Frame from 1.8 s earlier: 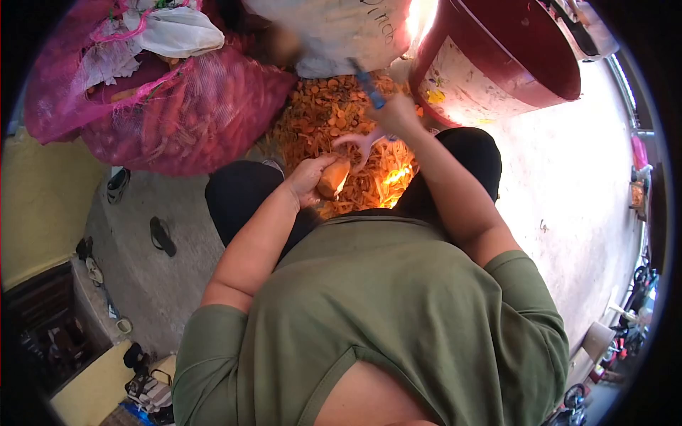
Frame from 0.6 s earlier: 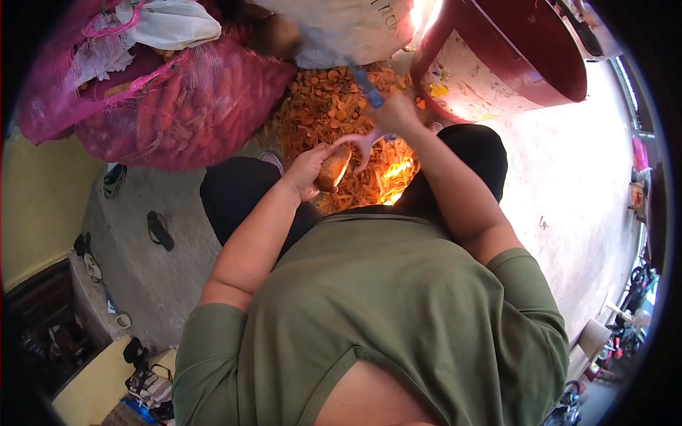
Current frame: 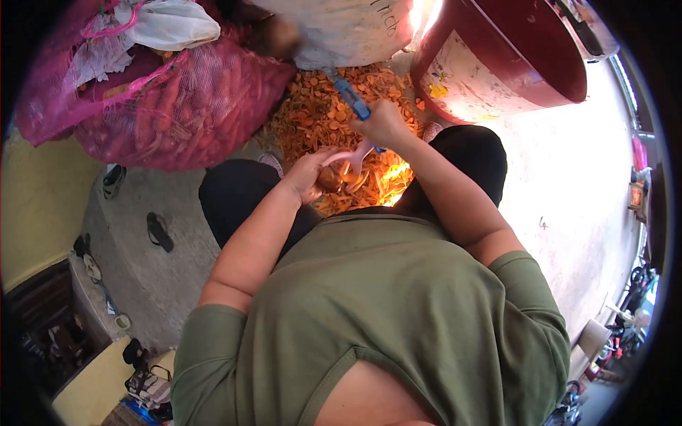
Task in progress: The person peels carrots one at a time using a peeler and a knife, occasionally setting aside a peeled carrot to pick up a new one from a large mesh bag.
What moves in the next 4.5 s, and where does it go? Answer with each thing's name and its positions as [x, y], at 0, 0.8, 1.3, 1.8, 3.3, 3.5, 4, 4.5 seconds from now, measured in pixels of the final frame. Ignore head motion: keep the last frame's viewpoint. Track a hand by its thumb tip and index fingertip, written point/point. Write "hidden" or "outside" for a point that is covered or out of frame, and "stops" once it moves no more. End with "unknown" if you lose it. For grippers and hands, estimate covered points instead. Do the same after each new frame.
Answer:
pink Y-shaped peeler: [357, 157] [369, 129] [368, 137] [370, 126] [372, 123] [362, 141] [369, 127] [358, 145]
blue utility knife: [356, 103] [376, 79] [374, 88] [380, 78] [384, 75] [366, 92] [379, 79] [359, 93]
right hand: [353, 126]/[369, 125] [369, 104]/[386, 106] [368, 110]/[386, 114] [370, 105]/[386, 109] [372, 99]/[389, 104] [361, 111]/[379, 115] [375, 101]/[390, 107] [353, 115]/[371, 117]

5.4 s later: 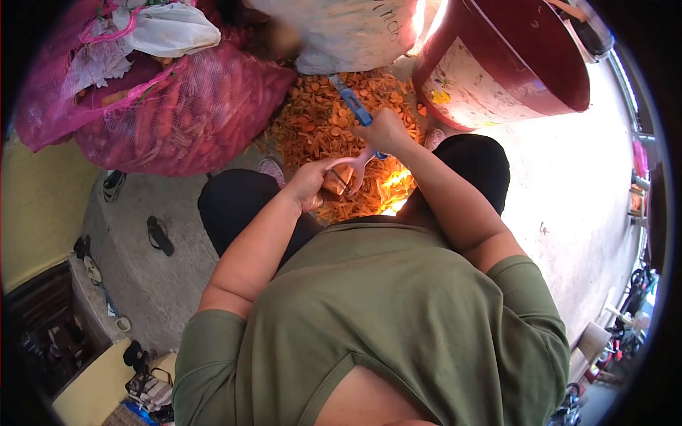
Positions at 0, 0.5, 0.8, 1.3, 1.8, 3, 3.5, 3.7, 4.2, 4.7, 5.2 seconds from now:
pink Y-shaped peeler: [359, 163] [377, 129] [354, 164] [369, 140] [361, 157] [375, 188] [385, 163] [368, 180] [375, 162] [372, 167] [374, 161]
blue utility knife: [356, 106] [392, 82] [352, 107] [375, 89] [365, 103] [388, 121] [398, 104] [375, 118] [386, 109] [380, 109] [386, 103]
short thick carrot: [337, 180] [337, 178] [334, 183] [334, 176] [335, 178] [344, 205] [347, 207] [342, 205] stops
left hand: [333, 157]/[348, 162] [332, 158]/[345, 162] [331, 156]/[346, 160] [333, 152]/[345, 156] [328, 156]/[345, 165] [338, 179]/[357, 185] [344, 186]/[361, 193] [340, 187]/[356, 192] [336, 181]/[352, 185] stops
right hand: [354, 133]/[374, 135] [382, 104]/[398, 109] [351, 133]/[368, 136] [371, 112]/[388, 117] [358, 125]/[376, 132] [376, 150]/[395, 160] [388, 131]/[405, 138] [364, 146]/[385, 148] [377, 131]/[396, 138] [372, 135]/[391, 143] [374, 132]/[392, 137]

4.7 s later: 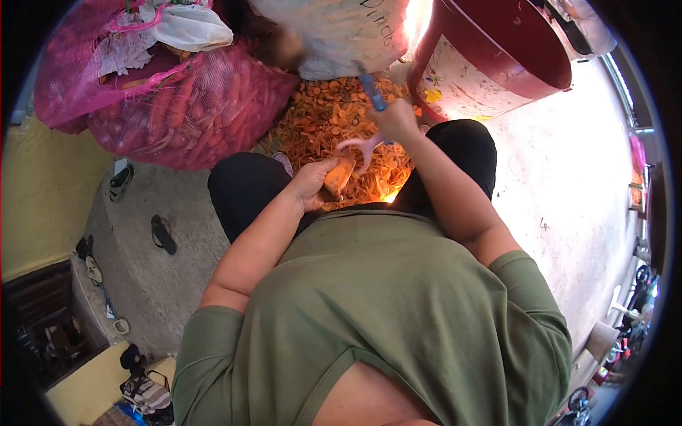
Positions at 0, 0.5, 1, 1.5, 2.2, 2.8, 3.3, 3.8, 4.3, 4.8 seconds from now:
pink Y-shaped peeler: [368, 146] [370, 141] [357, 165] [376, 135] [377, 128] [362, 156] [378, 117] [371, 150] [368, 155] [365, 160]
blue utility knife: [373, 94] [378, 89] [351, 108] [385, 87] [394, 83] [359, 100] [403, 82] [353, 117] [343, 136] [360, 128]
short thick carrot: [338, 178] [336, 178] [340, 178] [338, 176] [337, 170] [338, 166] [335, 161] [318, 145] [318, 144] [302, 134]
left hand: [334, 158]/[347, 164] [333, 157]/[347, 161] [335, 154]/[350, 158] [336, 156]/[348, 159] [332, 150]/[347, 158] [332, 145]/[346, 150] [332, 147]/[341, 154] [330, 155]/[319, 148] [330, 156]/[318, 152] [312, 125]/[312, 128]
right hand: [366, 116]/[384, 124] [369, 114]/[385, 120] [354, 130]/[372, 134] [375, 109]/[395, 115] [381, 101]/[394, 112] [357, 124]/[373, 128] [384, 96]/[396, 109] [357, 133]/[376, 128] [366, 143]/[368, 145] [371, 141]/[384, 144]

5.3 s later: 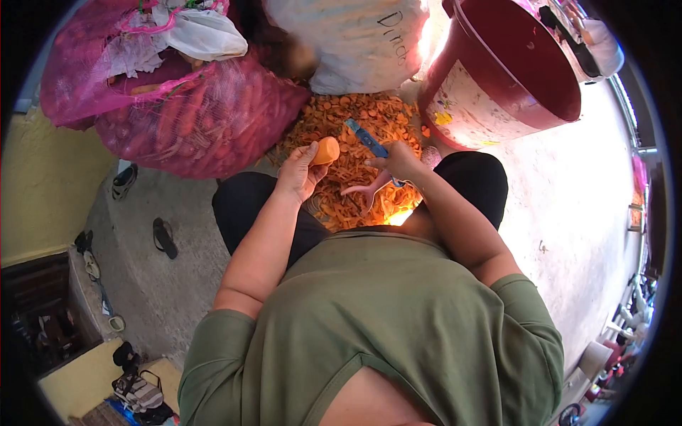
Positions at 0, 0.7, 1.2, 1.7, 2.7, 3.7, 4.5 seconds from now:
pink Y-shaped peeler: [371, 191] [363, 188] hidden hidden hidden hidden [365, 135]
blue utility knife: [370, 143] [366, 137] [349, 159] [349, 159] [347, 159] [378, 147] [398, 99]
short thick carrot: [324, 151] [328, 155] [320, 152] [324, 156] [321, 153] [342, 153] hidden
left hand: [312, 143]/[318, 146] [319, 144]/[334, 146] [336, 159]/[329, 152] [336, 167]/[329, 157] [336, 161]/[334, 156] [357, 167]/[352, 157] [181, 72]/[177, 68]
right hand: [368, 161]/[385, 164] [368, 151]/[376, 159] [358, 170]/[372, 166] [360, 172]/[373, 167] [360, 171]/[373, 165] [383, 157]/[392, 159] [399, 100]/[389, 116]

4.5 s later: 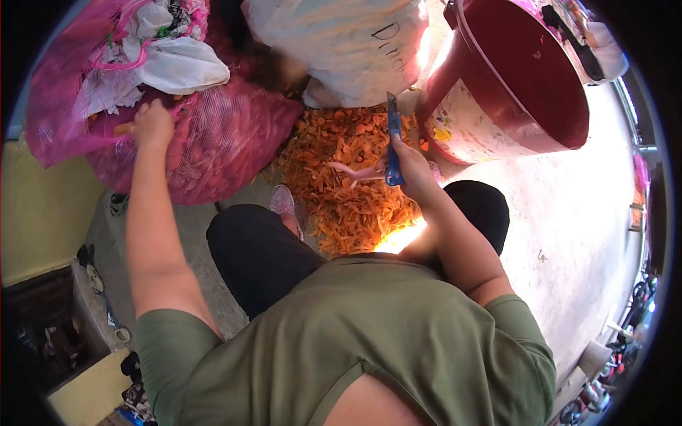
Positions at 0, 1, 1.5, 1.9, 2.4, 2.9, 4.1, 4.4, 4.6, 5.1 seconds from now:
pink Y-shaped peeler: [357, 175] [362, 167] [387, 180] [394, 169] [360, 221] [383, 187] [388, 174] [377, 189] [369, 209] [361, 215]
blue utility knife: [393, 133] [411, 115] [430, 124] [446, 125] [385, 147] [421, 131] [437, 127] [424, 127] [399, 140] [392, 146]
long carrot: [130, 128] [262, 166] [342, 227] stops
left hand: [159, 111]/[156, 105] [235, 139]/[256, 138] [339, 199]/[354, 210] [335, 203]/[351, 211] [340, 202]/[354, 206] [341, 205]/[357, 212] [338, 205]/[354, 213] [335, 201]/[348, 209] [337, 200]/[351, 208] [339, 200]/[352, 212]
right hand: [395, 135]/[383, 151] [406, 119]/[400, 130] [414, 122]/[409, 134] [425, 120]/[421, 134] [370, 152]/[371, 167] [406, 129]/[405, 140] [418, 124]/[414, 139] [407, 131]/[407, 144] [385, 142]/[387, 157] [373, 152]/[377, 161]

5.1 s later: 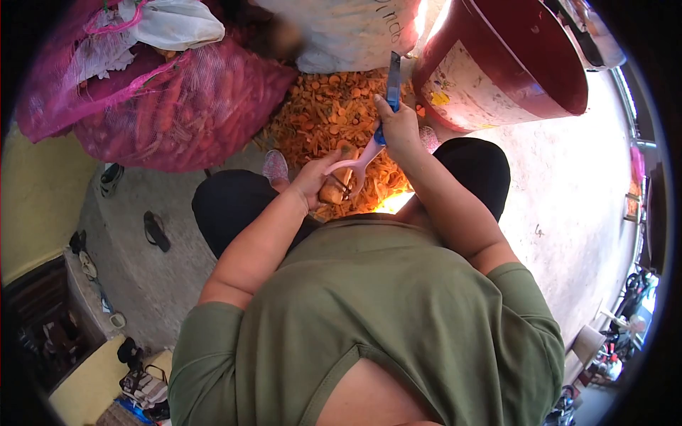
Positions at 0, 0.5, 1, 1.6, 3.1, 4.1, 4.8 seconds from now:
pink Y-shaped peeler: [360, 164] [376, 148] [390, 129] [373, 153] [380, 135] [385, 128] [373, 153]
blue utility knife: [392, 94] [413, 88] [439, 88] [406, 91] [428, 84] [437, 84] [405, 92]
right hand: [373, 98]/[377, 109] [391, 88]/[395, 97] [413, 81]/[415, 92] [384, 93]/[389, 105] [408, 82]/[411, 92] [410, 79]/[408, 91] [388, 90]/[394, 100]

